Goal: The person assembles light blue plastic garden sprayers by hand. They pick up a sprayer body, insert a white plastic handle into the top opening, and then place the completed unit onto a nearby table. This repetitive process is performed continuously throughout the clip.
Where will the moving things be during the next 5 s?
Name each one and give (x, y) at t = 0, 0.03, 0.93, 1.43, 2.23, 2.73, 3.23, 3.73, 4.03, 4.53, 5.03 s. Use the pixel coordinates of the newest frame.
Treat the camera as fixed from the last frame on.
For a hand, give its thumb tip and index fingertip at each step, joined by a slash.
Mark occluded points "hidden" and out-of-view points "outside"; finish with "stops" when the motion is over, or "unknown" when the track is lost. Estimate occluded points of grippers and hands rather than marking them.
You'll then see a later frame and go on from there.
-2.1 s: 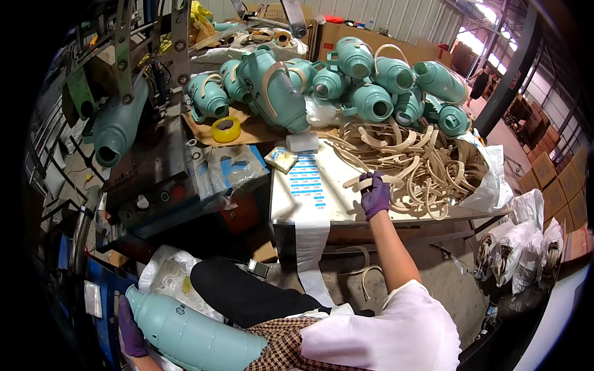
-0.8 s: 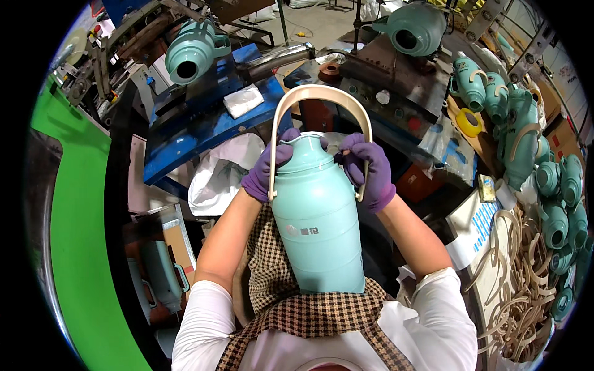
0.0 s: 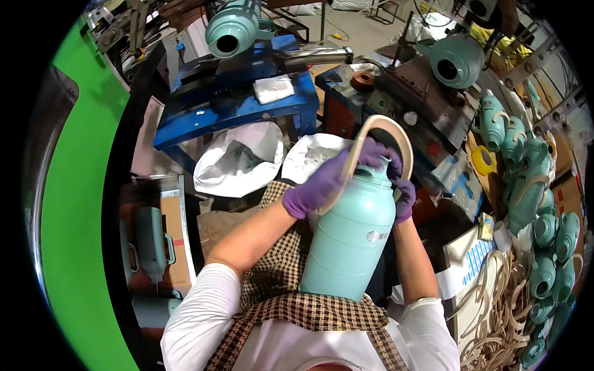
light blue plastic flask body: (351, 234) (351, 235) (509, 245) (497, 213) (483, 184) stops
light blue plastic flask body: (457, 61) (457, 61) (457, 61) (457, 61) (457, 61) (457, 61) (447, 71) (369, 271) (369, 254) (387, 247) (310, 222)
light blue plastic flask body: (234, 28) (234, 28) (234, 28) (234, 28) (222, 47) (211, 146) (293, 98) (446, 60) (463, 62) (454, 60) (454, 60)
beige curved plastic handle: (381, 122) (384, 123) (510, 249) (496, 217) (479, 186) (469, 198) stops
left hand: (348, 173)/(367, 161) (368, 200)/(372, 180) (321, 233)/(325, 234) (296, 235)/(299, 230) (208, 107)/(214, 78) (174, 223)/(182, 209) (227, 156)/(228, 144) (433, 84)/(410, 65) (460, 77)/(447, 61) (388, 255)/(393, 233) (316, 141)/(325, 147)
right hand: (397, 183)/(385, 148) (398, 184)/(383, 149) (511, 306)/(514, 284) (531, 207)/(525, 205) (509, 234)/(507, 233) (513, 224)/(522, 224) (435, 104)/(440, 78) (422, 303)/(431, 285) (399, 284)/(406, 256) (427, 265)/(444, 238) (487, 316)/(484, 316)

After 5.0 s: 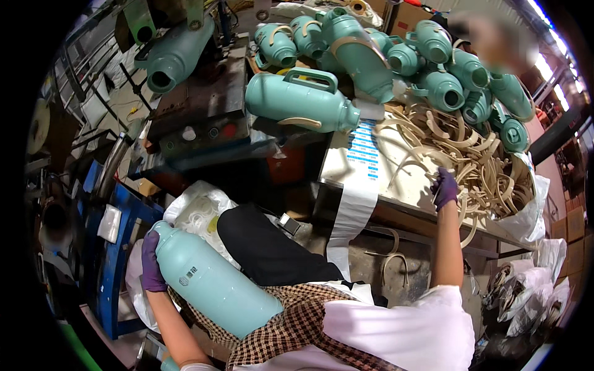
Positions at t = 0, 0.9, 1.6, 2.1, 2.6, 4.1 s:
light blue plastic flask body: (213, 280) (193, 300) (195, 304) (278, 220) (442, 53) hidden
beige curved plastic handle: (422, 153) (120, 218) (135, 200) (257, 273) (450, 70) hidden
left hand: (153, 232)/(164, 226) (156, 262)/(159, 249) (164, 277)/(162, 265) (238, 315)/(241, 283) (224, 282)/(222, 276) outside
right hand: (438, 169)/(436, 170) (171, 243)/(163, 237) (194, 188)/(169, 210) (324, 150)/(307, 124) (462, 95)/(455, 88) (281, 153)/(276, 140)

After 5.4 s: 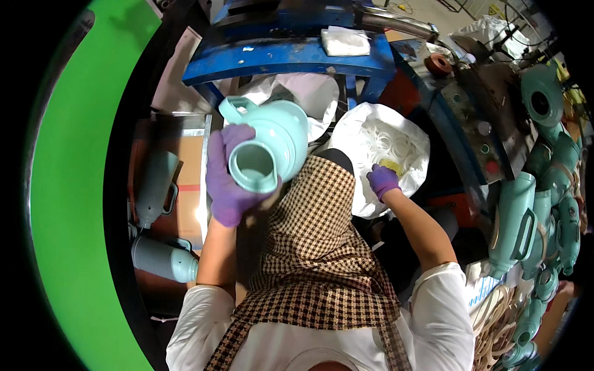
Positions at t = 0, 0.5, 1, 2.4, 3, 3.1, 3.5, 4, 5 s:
light blue plastic flask body: (269, 144) (265, 210) (268, 199) (361, 182) (354, 179) (358, 182) (362, 188) (341, 190) outside
white plastic ring: hidden (344, 184) (323, 213) hidden hidden hidden hidden hidden hidden
small blue and white sticker: hidden hidden hidden hidden hidden (455, 233) (397, 167) (384, 151) hidden
left hand: (276, 173)/(241, 134) (286, 229)/(260, 187) (313, 222)/(302, 179) (328, 258)/(341, 258) (320, 264)/(338, 264) (326, 259)/(343, 262) (331, 276)/(349, 276) (292, 262)/(275, 223) outside
right hand: (372, 177)/(370, 175) (354, 193)/(352, 175) (318, 233)/(317, 215) (461, 289)/(468, 286) (472, 275)/(473, 273) (463, 238)/(462, 232) (405, 158)/(404, 166) (390, 141)/(399, 132) (452, 176)/(469, 158)

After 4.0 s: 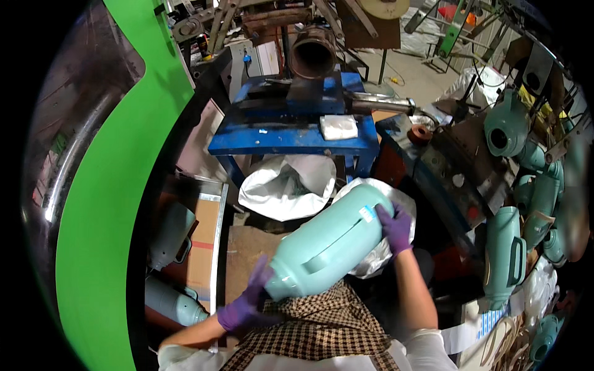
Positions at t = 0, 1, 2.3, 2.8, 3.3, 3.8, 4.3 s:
light blue plastic flask body: (507, 127) (507, 127) (364, 264) (375, 269) (355, 273) (360, 271) (363, 272)
light blue plastic flask body: (329, 241) (324, 51) (294, 71) stops
beige curved plastic handle: hidden hidden (518, 326) (552, 254) (386, 165) (314, 296) (393, 164)
left hand: (291, 304)/(279, 268) (297, 89)/(311, 81) (378, 199)/(378, 200) (384, 198)/(392, 200) (360, 209)/(359, 207) (364, 207)/(369, 208) (367, 226)/(372, 226)
right hand: (375, 207)/(384, 200) (428, 227)/(439, 208) (508, 335)/(511, 333) (499, 298)/(500, 286) (408, 221)/(403, 216) (365, 282)/(363, 268) (437, 215)/(405, 197)

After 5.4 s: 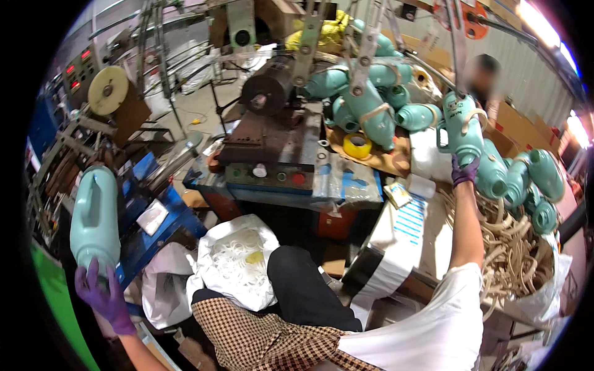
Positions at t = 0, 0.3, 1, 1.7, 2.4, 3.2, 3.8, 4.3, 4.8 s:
light blue plastic flask body: (461, 128) (446, 132) stops
light blue plastic flask body: (96, 223) (165, 209) (278, 80) hidden hidden (273, 89) stops
light blue plastic flask body: outside outside outside outside (152, 359) (180, 317) (165, 321) (179, 329) (168, 336)
beige curved plastic handle: (473, 115) (454, 122) (454, 122) hidden hidden hidden hidden hidden hidden
white plastic ring: hidden hidden hidden hidden hidden hidden hidden (238, 328) (197, 328)
left hand: (101, 271)/(90, 260) (144, 289)/(127, 277) (282, 98)/(265, 93) outside (175, 361)/(155, 361) (225, 321)/(217, 305) (193, 336)/(160, 323) (208, 336)/(178, 319) (213, 331)/(161, 311)
right hand: (478, 153)/(473, 151) (440, 165)/(443, 161) (406, 236)/(410, 224) (312, 279)/(306, 257) (258, 316)/(242, 308) (241, 339)/(229, 323) (266, 265)/(269, 258) (250, 326)/(241, 319) (212, 340)/(197, 333)

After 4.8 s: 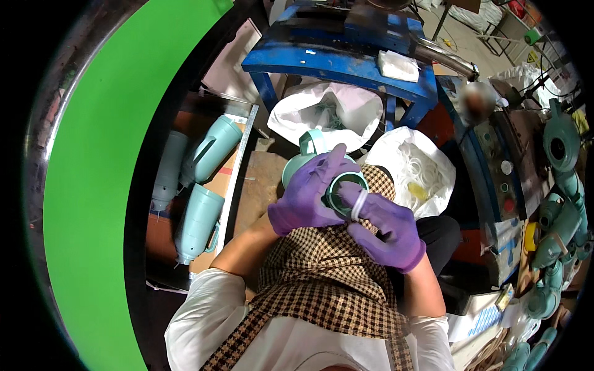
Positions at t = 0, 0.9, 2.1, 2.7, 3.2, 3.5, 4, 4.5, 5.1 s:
light blue plastic flask body: (320, 176) (364, 177) (393, 200) (378, 205) (290, 104) (362, 8) outside hidden hidden
small blue and white sticker: hidden hidden (438, 191) (428, 189) (286, 48) outside hidden hidden hidden
left hand: (351, 214)/(345, 148) (380, 226)/(398, 198) (358, 257)/(373, 267) (315, 273)/(324, 231) (244, 192)/(234, 154) (336, 68)/(312, 20) (385, 5)/(412, 8) (312, 172)/(313, 167) (312, 163)/(309, 157)
right hand: (354, 229)/(353, 208) (369, 239)/(369, 227) (447, 191)/(444, 195) (437, 183)/(440, 175) (393, 60)/(402, 32) (366, 135)/(366, 122) (388, 176)/(386, 168) (377, 213)/(371, 200) (378, 201)/(378, 197)

